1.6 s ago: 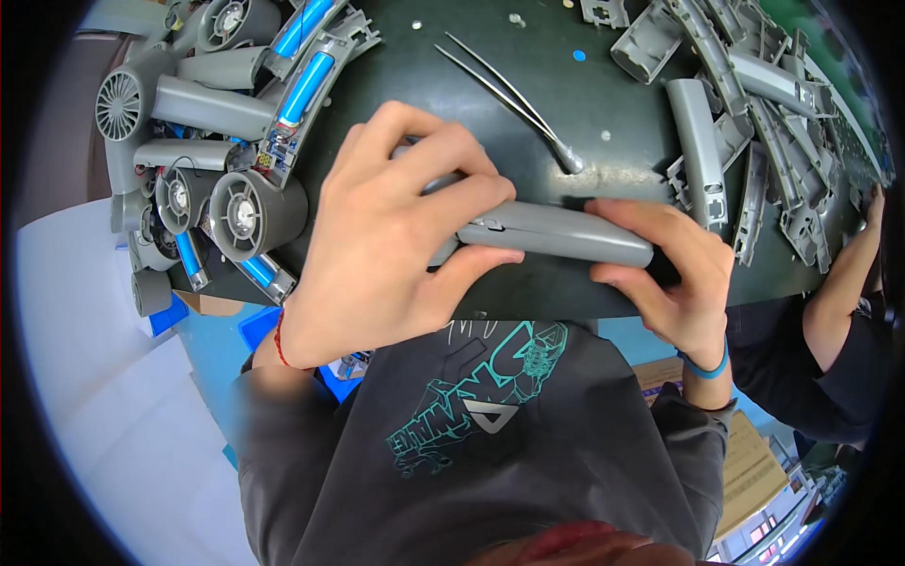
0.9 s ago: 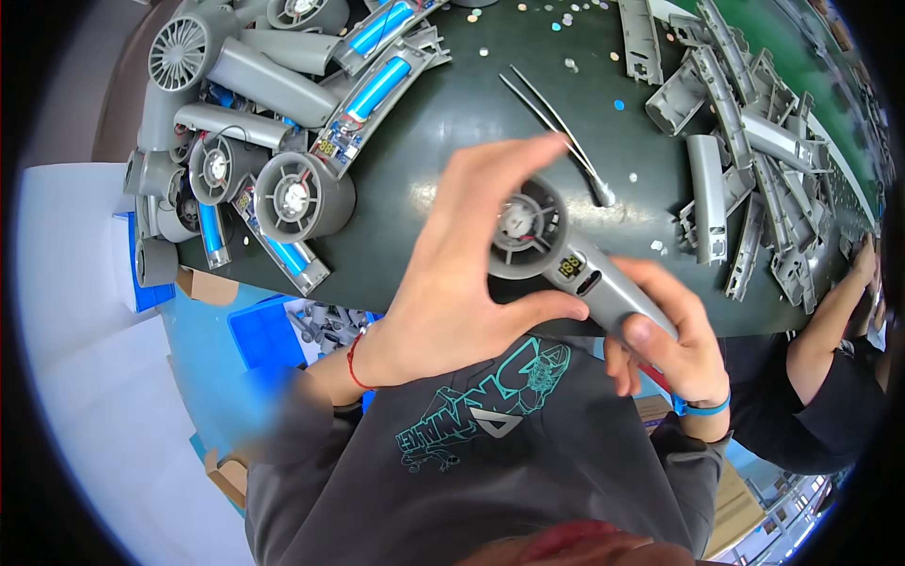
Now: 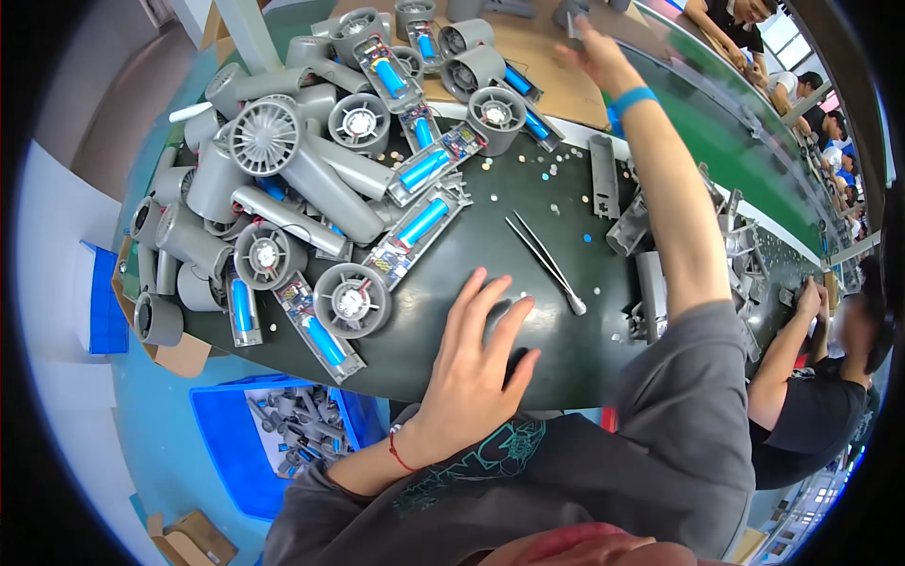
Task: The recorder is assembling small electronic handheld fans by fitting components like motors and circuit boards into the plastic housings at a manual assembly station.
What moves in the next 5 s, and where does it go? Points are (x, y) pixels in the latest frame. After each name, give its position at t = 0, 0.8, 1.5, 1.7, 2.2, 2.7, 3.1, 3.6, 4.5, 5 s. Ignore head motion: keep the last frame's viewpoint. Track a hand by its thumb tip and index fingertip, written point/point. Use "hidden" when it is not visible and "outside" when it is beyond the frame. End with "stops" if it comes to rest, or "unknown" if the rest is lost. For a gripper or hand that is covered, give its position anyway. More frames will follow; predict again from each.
gray handheld fan with closed handle: (580, 20) outside hidden hidden hidden hidden hidden hidden hidden hidden
gray fan body with blue battery: (492, 57) (492, 57) (628, 135) (552, 367) (497, 347) (488, 351) (491, 356) (483, 360) (475, 363) (489, 355)
left hand: (528, 354)/(529, 304) (550, 364)/(545, 336) (544, 369)/(521, 310) (534, 381)/(532, 305) (492, 381)/(510, 315) (516, 370)/(510, 342) (521, 373)/(510, 341) (511, 369)/(513, 344) (509, 373)/(517, 352) (471, 380)/(488, 316)
right hand: (567, 20)/(561, 36) outside (589, 82)/(536, 82) (532, 340)/(482, 285) (596, 267)/(579, 233) (565, 353)/(562, 339) (562, 382)/(573, 371) (563, 383)/(573, 362) (587, 391)/(574, 369) (568, 372)/(555, 341)

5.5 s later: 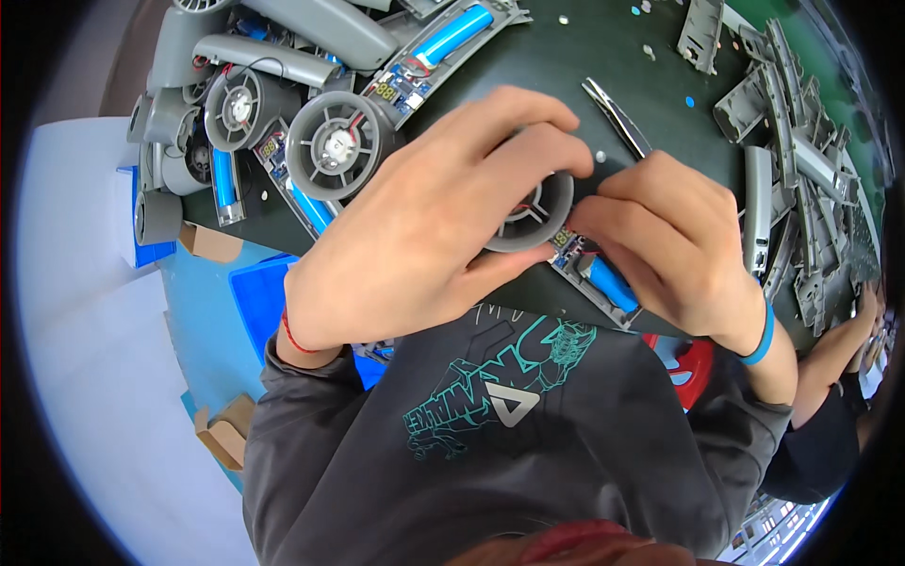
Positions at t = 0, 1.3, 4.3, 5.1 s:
gray plastic handle cover: (758, 208) (758, 208) (758, 208) (754, 182)
metal tweezers: (625, 130) (625, 130) (647, 152) (643, 149)
left hand: (524, 250)/(575, 162) (542, 243)/(598, 152) unknown
right hand: (592, 228)/(588, 206) (622, 237)/(622, 204) (691, 209)/(689, 156) (782, 243)/(760, 188)

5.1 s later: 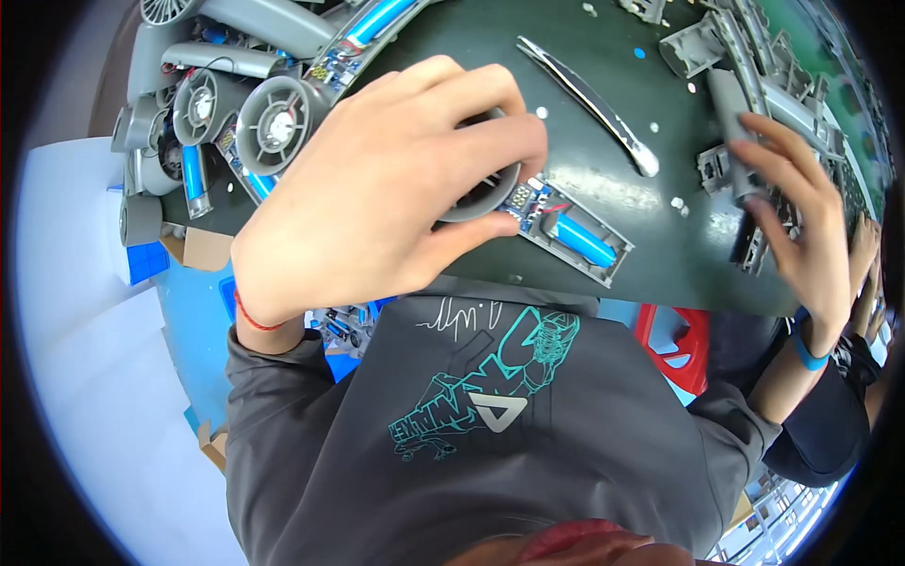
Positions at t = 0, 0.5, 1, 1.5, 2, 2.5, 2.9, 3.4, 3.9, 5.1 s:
gray fan body with blue battery: (523, 201) (543, 193) (536, 194) (542, 231) (545, 236) (549, 209) (553, 210) (553, 211) (561, 195) (591, 231)
gray plastic handle cover: (738, 137) (702, 121) (680, 196) (598, 246) (603, 243) (608, 223) (612, 218) (612, 223) (620, 214) (632, 276)
left hand: (480, 229)/(504, 175) (484, 229)/(504, 160) (507, 250)/(521, 155) (513, 266)/(536, 175) (514, 267)/(534, 198) (523, 270)/(560, 184) (536, 258)/(568, 190) (540, 268)/(571, 186) (555, 246)/(567, 177) (580, 262)/(576, 97)
right hand: (778, 204)/(746, 143) (703, 147)/(668, 78) (685, 230)/(670, 127) (600, 299)/(580, 197) (597, 305)/(613, 207) (592, 296)/(630, 215) (598, 283)/(636, 205) (615, 292)/(633, 216) (613, 273)/(636, 205) (602, 273)/(603, 200)

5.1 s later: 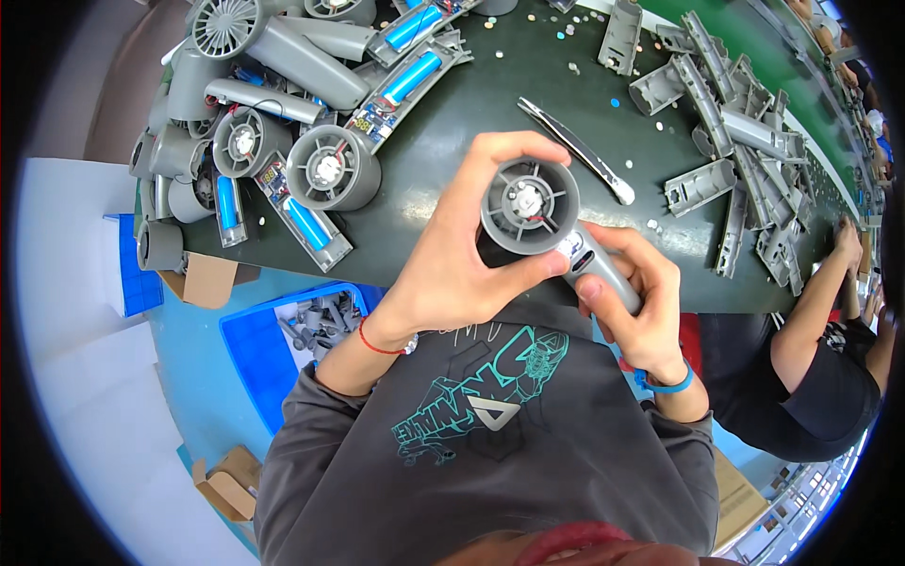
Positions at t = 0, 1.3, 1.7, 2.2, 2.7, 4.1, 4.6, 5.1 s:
gray fan body with blue battery: (566, 245) (686, 185) outside outside stops
gray fan body with blue battery: hidden outside outside outside outside (506, 164) (562, 192) (554, 192)
gray plastic handle cover: (598, 273) (706, 237) outside outside stops
left hand: (560, 272)/(549, 146) (572, 256)/(534, 155) (570, 271)/(579, 241) (533, 312)/(538, 309) (532, 294)/(538, 290) (509, 221)/(500, 153) (535, 253)/(548, 196) (563, 259)/(542, 196)
right hand: (579, 280)/(577, 224) (714, 204)/(683, 158) outside (581, 24)/outside (525, 7)/outside (691, 191)/(684, 152) (600, 235)/(597, 195) (615, 264)/(624, 240)

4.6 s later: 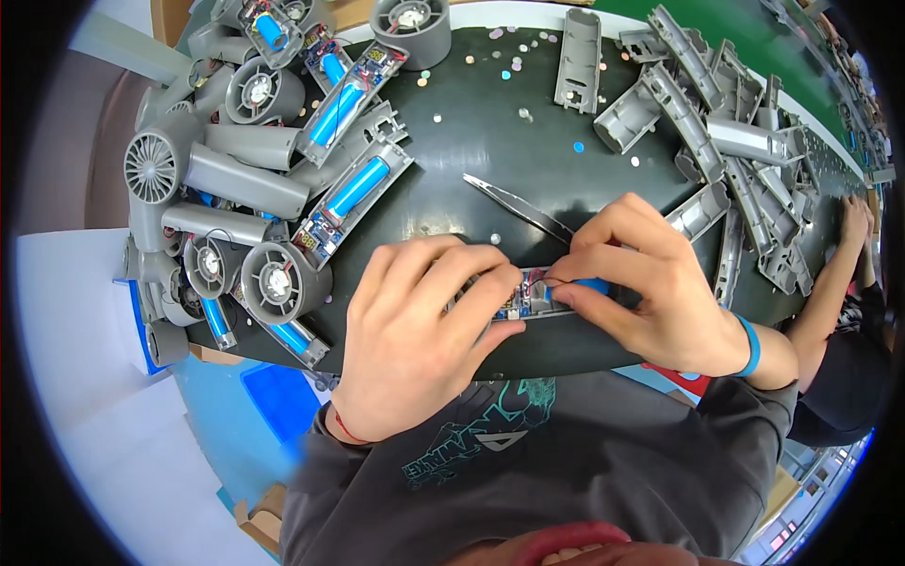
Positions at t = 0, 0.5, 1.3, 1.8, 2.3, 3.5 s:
gray fan body with blue battery: (509, 294) (503, 289) (501, 292) (536, 293) (571, 293) (533, 324)
left hand: (504, 329)/(506, 280) (532, 335)/(499, 281) (530, 315)/(528, 283) (537, 306)/(528, 281) (509, 300)/(518, 270) (529, 304)/(519, 294)
right hand: (569, 304)/(561, 266) (593, 322)/(599, 301) (599, 301)/(595, 271) (615, 301)/(597, 265) (605, 296)/(594, 264) (564, 314)/(585, 313)

